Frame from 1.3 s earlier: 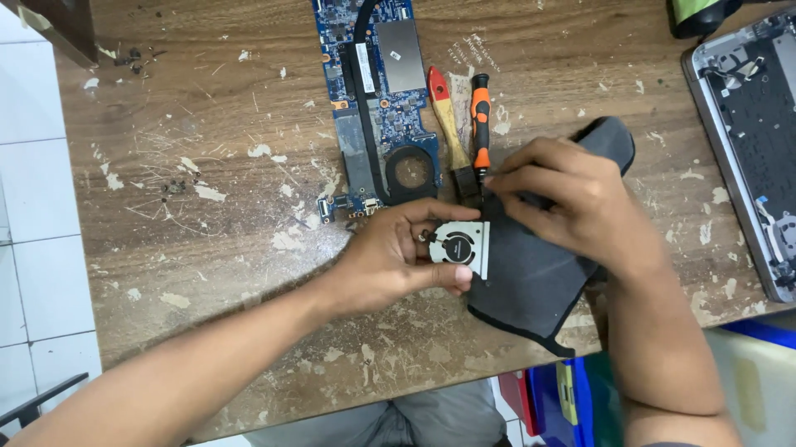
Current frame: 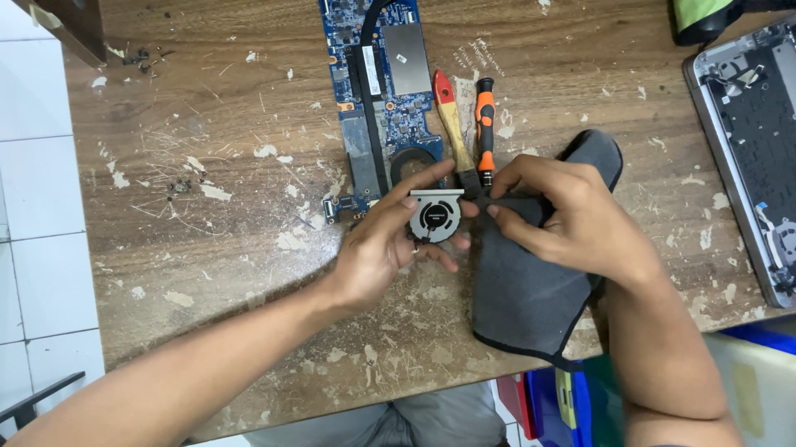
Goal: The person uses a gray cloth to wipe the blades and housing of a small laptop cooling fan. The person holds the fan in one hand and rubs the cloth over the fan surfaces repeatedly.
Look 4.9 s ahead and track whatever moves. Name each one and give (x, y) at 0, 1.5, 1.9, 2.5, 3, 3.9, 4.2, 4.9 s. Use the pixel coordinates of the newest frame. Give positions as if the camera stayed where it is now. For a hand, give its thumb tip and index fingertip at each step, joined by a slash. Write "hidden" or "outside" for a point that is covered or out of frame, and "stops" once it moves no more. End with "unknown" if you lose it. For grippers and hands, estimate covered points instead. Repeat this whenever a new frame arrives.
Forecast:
small silver laptop cooling fan: (434, 216) (459, 222) (462, 220) (462, 220) (461, 217) (461, 222) (462, 222) (450, 201)
left hand: (414, 201)/(449, 164) (462, 263)/(468, 187) (463, 261)/(468, 178) (462, 262)/(466, 176) (460, 258)/(465, 176) (459, 257)/(463, 183) (461, 259)/(465, 180) (448, 238)/(443, 156)
right hand: (497, 210)/(496, 196) (464, 237)/(469, 232) (468, 223)/(471, 215) (468, 224)/(474, 214) (469, 229)/(469, 218) (472, 207)/(470, 209) (472, 210)/(471, 206) (473, 221)/(463, 222)

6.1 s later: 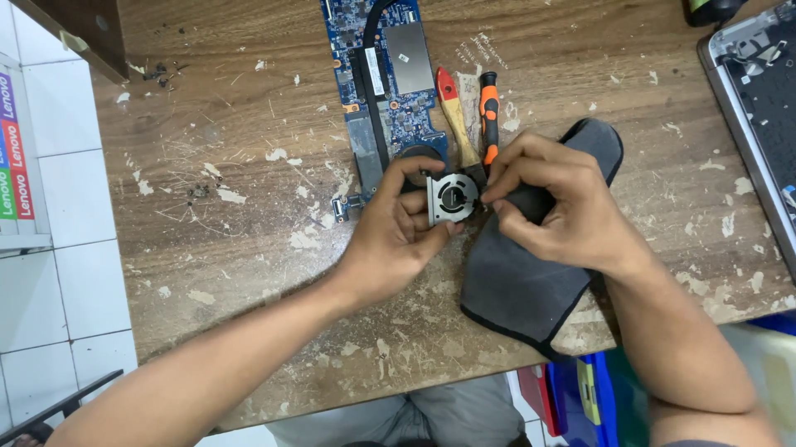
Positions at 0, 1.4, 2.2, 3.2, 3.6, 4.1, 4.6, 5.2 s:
small silver laptop cooling fan: (451, 199) (452, 217) (444, 222) (450, 205) (448, 202) (444, 198) (447, 199) (451, 216)
gray cloth with black trim: (535, 261) (528, 268) (519, 275) (533, 264) (528, 262) (531, 266) (526, 273) (523, 269)
left hand: (445, 233)/(438, 168) (454, 249)/(459, 192) (452, 251)/(459, 185) (449, 238)/(447, 179) (447, 236)/(447, 175) (442, 236)/(446, 171) (428, 218)/(442, 168) (433, 221)/(461, 179)
right hand: (499, 198)/(483, 197) (457, 206)/(467, 220) (448, 218)/(464, 229) (483, 183)/(493, 200) (472, 193)/(473, 198) (469, 204)/(465, 191) (457, 229)/(457, 221) (455, 212)/(464, 218)

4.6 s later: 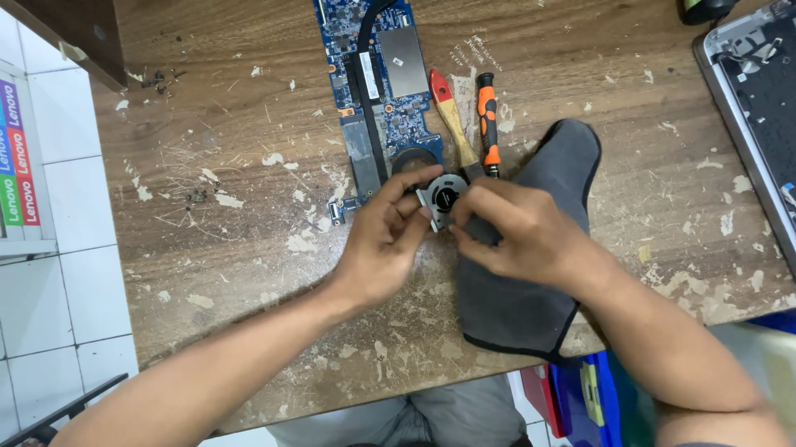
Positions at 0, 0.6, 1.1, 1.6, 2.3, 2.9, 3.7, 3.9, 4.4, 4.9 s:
small silver laptop cooling fan: (443, 200) (447, 217) (451, 217) (454, 211) (451, 207) (451, 204) (450, 205) (452, 204) (451, 203) (452, 221)
gray cloth with black trim: (522, 273) (519, 270) (519, 268) (526, 263) (523, 270) (524, 274) (530, 274) (540, 269) (539, 276) (527, 274)
left hand: (424, 219)/(438, 170) (429, 222)/(457, 181) (434, 220)/(460, 183) (430, 220)/(451, 184) (437, 215)/(459, 176) (431, 214)/(453, 175) (427, 213)/(446, 178) (424, 213)/(443, 180) (426, 211)/(446, 176) (437, 220)/(464, 187)
right hand: (454, 231)/(453, 222) (451, 213)/(460, 219) (462, 201)/(469, 210) (470, 190)/(478, 197) (460, 207)/(466, 213) (454, 223)/(464, 228) (453, 225)/(465, 234) (468, 217)/(480, 226) (467, 234)/(471, 240) (455, 215)/(468, 227)

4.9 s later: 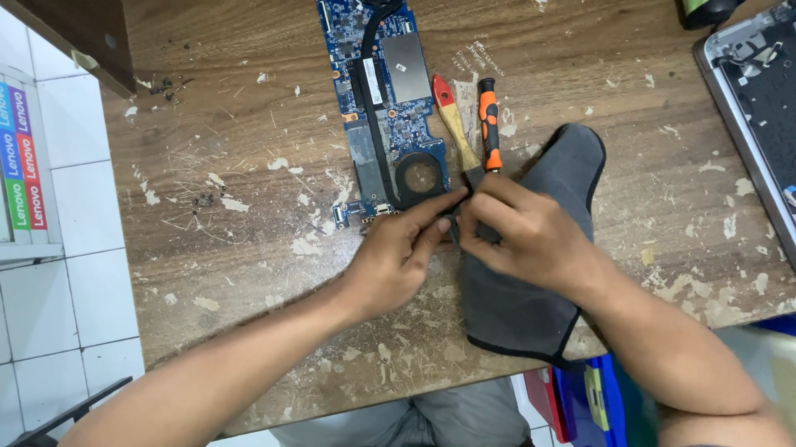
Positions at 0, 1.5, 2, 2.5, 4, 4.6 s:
small silver laptop cooling fan: (454, 223) (459, 219) (459, 208) (459, 207) (456, 201) (453, 221)
left hand: (440, 223)/(466, 190) (441, 224)/(463, 188) (434, 215)/(459, 179) (434, 214)/(458, 180) (431, 213)/(454, 173) (435, 221)/(467, 184)
right hand: (457, 217)/(470, 229) (473, 193)/(483, 206) (480, 191)/(487, 210) (478, 197)/(488, 215) (459, 217)/(471, 227) (450, 221)/(464, 235)

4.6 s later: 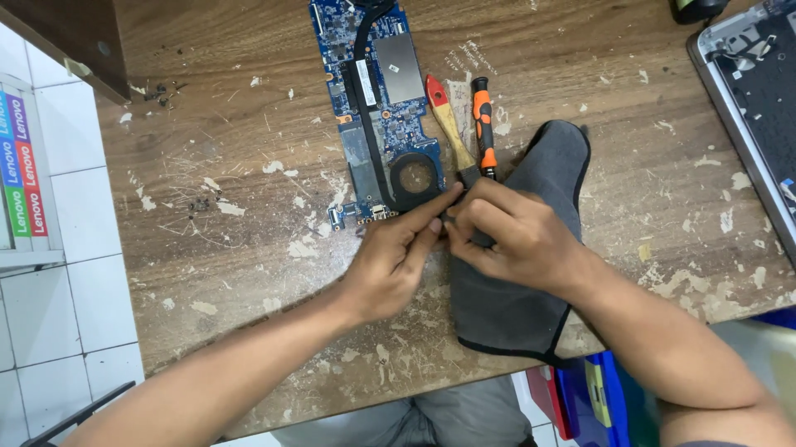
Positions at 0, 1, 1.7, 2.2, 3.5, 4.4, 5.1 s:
small silver laptop cooling fan: (448, 221) (448, 212) (453, 213) (447, 219) (449, 208) (450, 203) (444, 198)
left hand: (430, 222)/(461, 183) (428, 217)/(462, 182) (425, 215)/(457, 181) (432, 217)/(464, 186) (427, 215)/(459, 181) (416, 206)/(446, 173) (408, 203)/(434, 168)
right hand: (445, 221)/(459, 235) (448, 224)/(464, 240) (467, 200)/(479, 216) (451, 216)/(470, 232) (449, 224)/(466, 241) (474, 193)/(487, 213) (470, 202)/(482, 216)

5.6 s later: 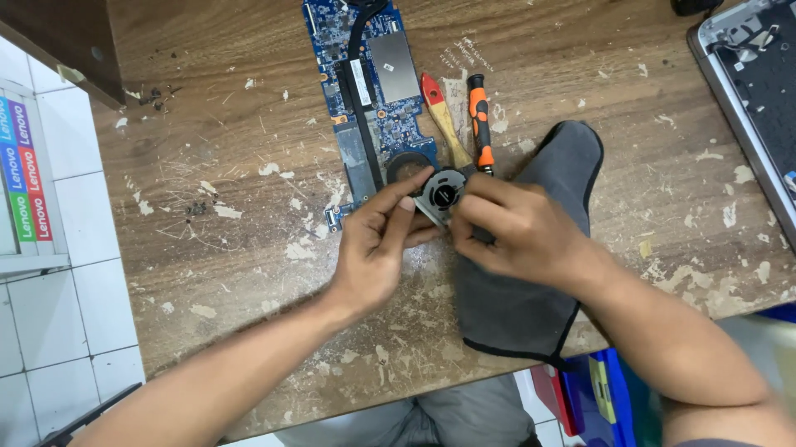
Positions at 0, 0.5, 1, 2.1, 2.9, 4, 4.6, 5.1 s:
small silver laptop cooling fan: (442, 196) (446, 216) (450, 219) (443, 199) (447, 201) (447, 218) (446, 218) (450, 213)
left hand: (407, 206)/(434, 168) (428, 217)/(459, 184) (428, 223)/(456, 193) (408, 205)/(435, 171) (412, 208)/(440, 173) (425, 216)/(455, 189) (431, 220)/(444, 205) (427, 216)/(441, 202)
right hand: (454, 220)/(469, 234) (447, 211)/(466, 231) (467, 196)/(479, 217) (467, 203)/(478, 215) (470, 194)/(486, 213) (465, 199)/(476, 224) (450, 213)/(470, 242) (477, 184)/(486, 212)

